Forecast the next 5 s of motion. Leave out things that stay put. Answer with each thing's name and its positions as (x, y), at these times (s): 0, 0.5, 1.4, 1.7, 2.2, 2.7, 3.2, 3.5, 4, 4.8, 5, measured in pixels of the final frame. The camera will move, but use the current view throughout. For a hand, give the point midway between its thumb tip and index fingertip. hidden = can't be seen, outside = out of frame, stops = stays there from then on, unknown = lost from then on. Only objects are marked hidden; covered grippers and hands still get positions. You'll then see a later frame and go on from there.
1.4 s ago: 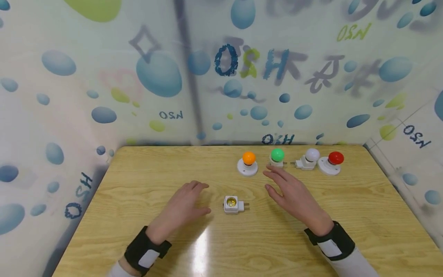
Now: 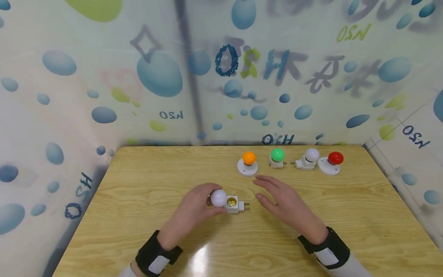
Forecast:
white light bulb: (219, 198) (235, 199) (241, 197) (245, 193) (237, 197) stops
left hand: (220, 201) (237, 202) (234, 196) (223, 199) (226, 207) stops
right hand: (251, 190) (240, 196) (238, 195) (241, 193) (232, 198) (230, 199) (228, 203) stops

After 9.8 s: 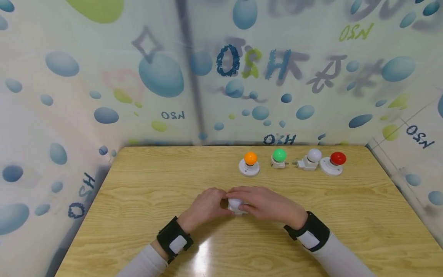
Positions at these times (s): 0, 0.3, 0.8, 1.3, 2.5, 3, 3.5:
white plug-in bulb socket: (237, 210) (237, 210) (237, 210) (237, 210) (237, 210) (232, 204) (217, 170)
white light bulb: (235, 202) (236, 201) (236, 200) (236, 201) (237, 201) (232, 196) (213, 163)
left hand: (229, 208) (229, 210) (230, 210) (229, 210) (230, 210) (226, 202) (208, 171)
right hand: (229, 202) (229, 203) (228, 202) (229, 203) (229, 204) (236, 194) (252, 188)

